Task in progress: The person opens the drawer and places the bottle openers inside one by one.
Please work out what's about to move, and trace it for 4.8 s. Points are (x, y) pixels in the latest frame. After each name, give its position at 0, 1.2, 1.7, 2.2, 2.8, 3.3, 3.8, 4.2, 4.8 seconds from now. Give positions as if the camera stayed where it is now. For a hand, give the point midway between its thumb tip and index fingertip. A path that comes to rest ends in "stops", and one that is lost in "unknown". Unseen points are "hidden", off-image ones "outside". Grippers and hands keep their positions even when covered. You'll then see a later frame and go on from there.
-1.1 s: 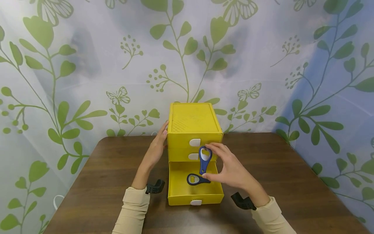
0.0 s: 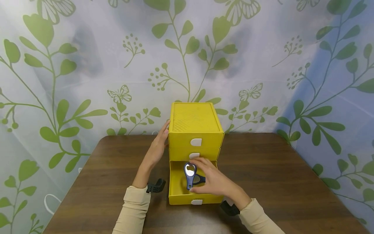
blue bottle opener: (190, 175) (188, 185) stops
right hand: (191, 176) (190, 176) (193, 180) (199, 187) (204, 203) (204, 205) (204, 206) (204, 204) (204, 198)

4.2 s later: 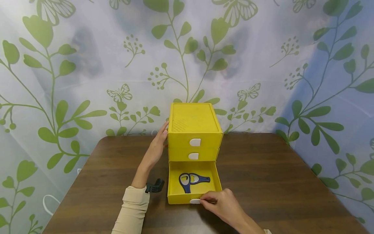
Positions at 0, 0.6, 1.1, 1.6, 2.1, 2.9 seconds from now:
yellow plastic drawer with white handle: (194, 187) (194, 182) (194, 179) (193, 174) (192, 171) (192, 167)
right hand: (203, 203) (203, 197) (202, 192) (201, 183) (200, 176) (199, 169)

